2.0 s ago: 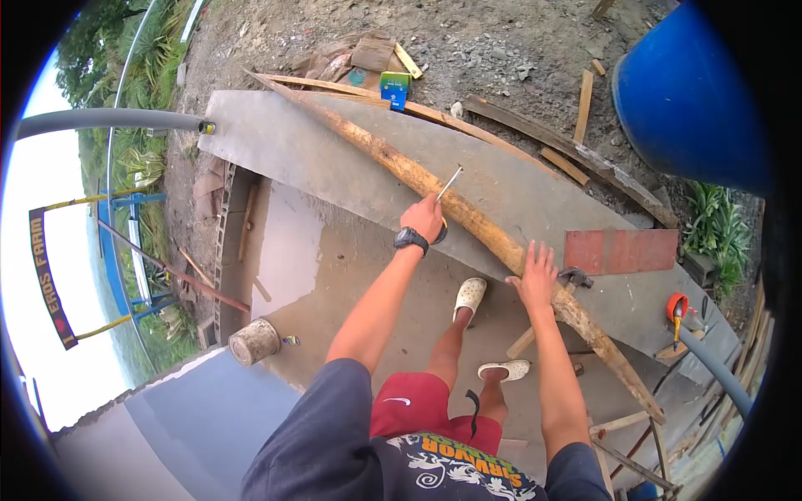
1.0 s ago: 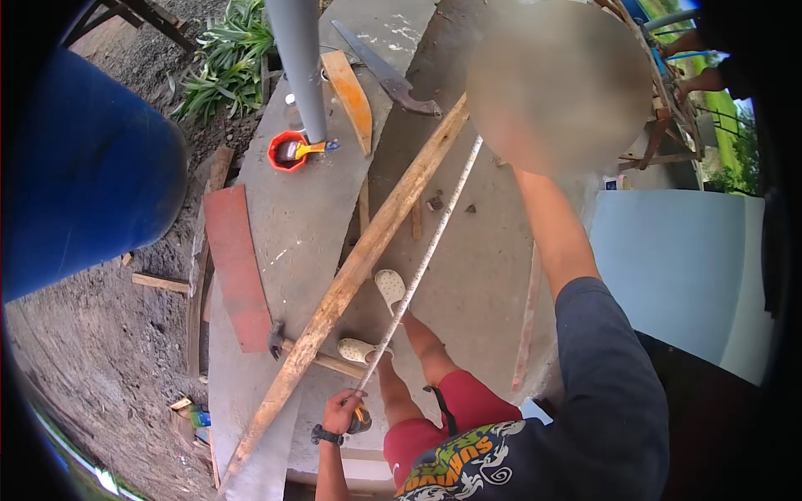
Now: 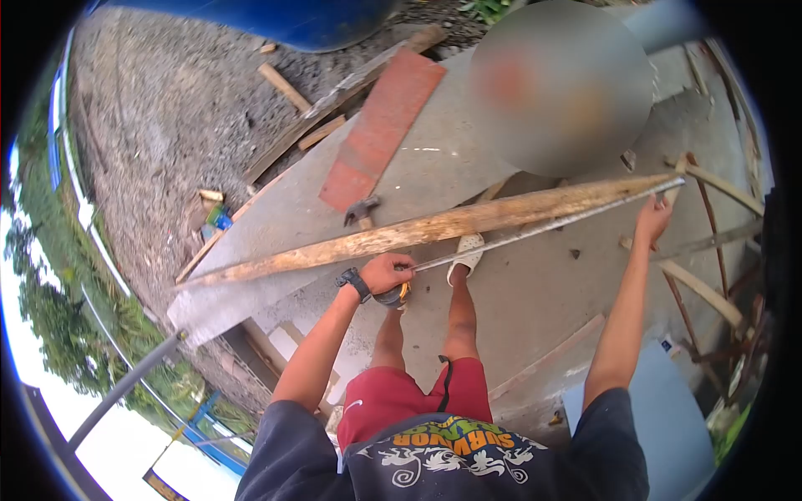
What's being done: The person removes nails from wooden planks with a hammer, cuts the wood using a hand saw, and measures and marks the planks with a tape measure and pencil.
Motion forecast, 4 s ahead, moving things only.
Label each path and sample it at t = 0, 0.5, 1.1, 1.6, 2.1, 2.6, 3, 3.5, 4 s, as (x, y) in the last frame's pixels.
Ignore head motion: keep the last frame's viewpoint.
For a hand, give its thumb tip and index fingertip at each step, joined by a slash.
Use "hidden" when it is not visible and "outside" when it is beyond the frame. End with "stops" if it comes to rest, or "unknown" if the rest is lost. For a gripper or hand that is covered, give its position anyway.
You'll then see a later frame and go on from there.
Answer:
black and yellow tape measure: (395, 294) (289, 357) (253, 370) (217, 343) (186, 316) (182, 306) (180, 300) (175, 295) (173, 296)
short yellow pencil: hidden hidden hidden (218, 369) (230, 364) (218, 366) (224, 364) (219, 344) (184, 293)
left hand: (410, 273)/(411, 270) (298, 345)/(305, 346) (254, 362)/(260, 363) (220, 336)/(224, 338) (190, 310)/(192, 311) (185, 300)/(187, 300) (184, 294)/(186, 296) (178, 290)/(179, 289) (175, 290)/(176, 289)
right hand: (647, 193)/(654, 196) (155, 431)/(149, 432) (140, 413)/(143, 418) (215, 362)/(218, 365) (230, 358)/(232, 361) (219, 360)/(220, 362) (224, 358)/(224, 360) (218, 338)/(218, 336) (180, 289)/(182, 287)

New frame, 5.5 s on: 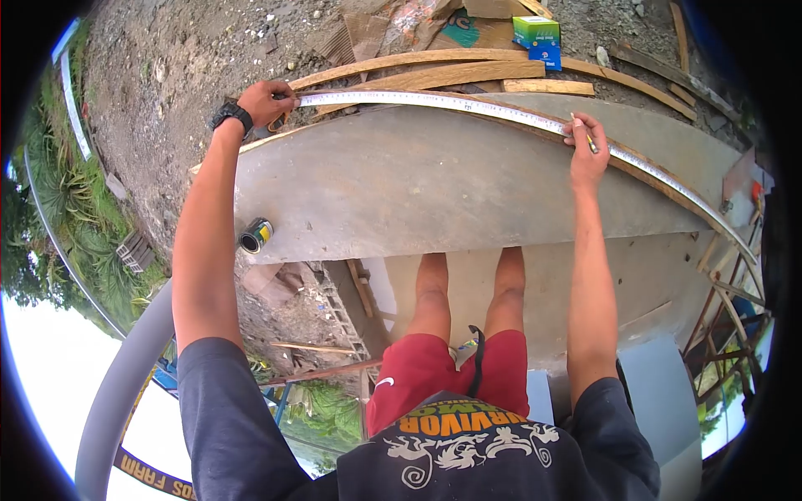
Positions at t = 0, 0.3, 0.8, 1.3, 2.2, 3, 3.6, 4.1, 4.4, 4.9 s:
black and yellow tape measure: (278, 113) (276, 113) (274, 117) (276, 112) (281, 110) (280, 111) (280, 112) (279, 113) (270, 162) (293, 297)
short yellow pencil: (588, 137) (586, 136) (587, 137) (460, 102) (367, 82) (368, 83) (367, 82) (370, 80) (428, 109) hidden
left hand: (297, 102)/(291, 100) (293, 103)/(289, 101) (294, 102)/(288, 102) (294, 103)/(289, 102) (290, 99)/(286, 97) (288, 100)/(286, 97) (288, 101)/(285, 98) (288, 102)/(287, 98) (285, 140)/(288, 136) (327, 278)/(329, 268)
right hand: (577, 121)/(574, 115) (576, 120)/(574, 114) (576, 119)/(573, 114) (469, 77)/(449, 90) (344, 72)/(364, 81) (347, 74)/(365, 81) (347, 73)/(364, 81) (349, 71)/(366, 81) (410, 87)/(412, 83) (571, 276)/(566, 262)

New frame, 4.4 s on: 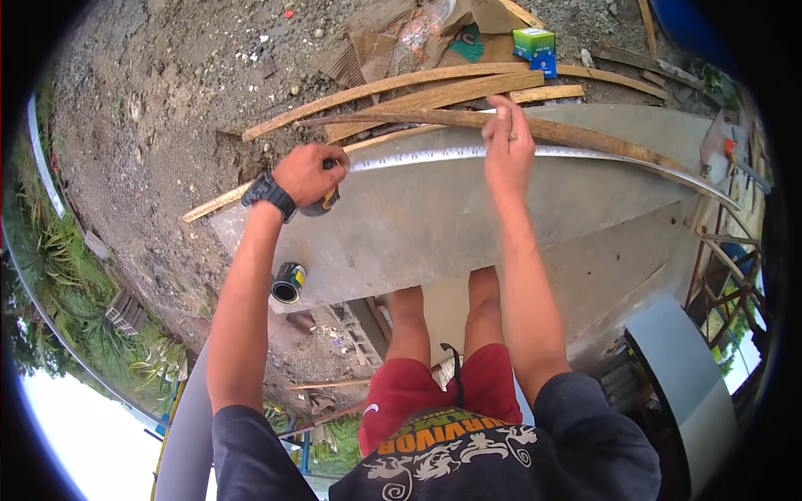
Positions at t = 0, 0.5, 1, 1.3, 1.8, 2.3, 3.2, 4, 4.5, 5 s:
black and yellow tape measure: (322, 197) (421, 359) (620, 424) (660, 392) (710, 327) (738, 319) hidden (761, 287) stops
short yellow pencil: (511, 134) hidden hidden hidden hidden hidden hidden hidden (745, 308) (746, 302)
left hand: (341, 170)/(339, 166) (442, 316)/(434, 306) (628, 389)/(619, 379) (670, 367)/(663, 355) (720, 322)/(716, 312) (737, 305)/(736, 296) unknown
right hand: (495, 112)/(489, 107) (619, 263)/(612, 252) (666, 330)/(664, 319) (676, 341)/(674, 332) (712, 291)/(712, 276) (730, 299)/(731, 286) (747, 277)/(746, 270) (757, 284)/(757, 279) (747, 306)/(745, 305) (746, 301)/(747, 298)

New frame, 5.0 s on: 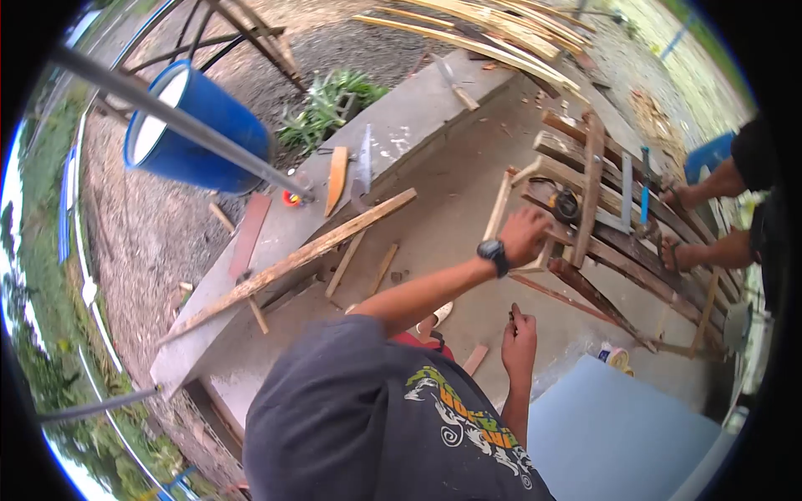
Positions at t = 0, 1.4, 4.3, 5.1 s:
hand saw with dark handle: (363, 172) (367, 172) (135, 359) (137, 360)
long rough wooden plank: (278, 269) (278, 269) (278, 269) (167, 333)
left hand: (543, 235)/(546, 220) (323, 439)/(319, 434) (80, 395)/(78, 392) (157, 345)/(157, 343)
right hand: (506, 322)/(516, 307) (364, 206)/(375, 184) (145, 379)/(143, 368) (145, 377)/(147, 371)

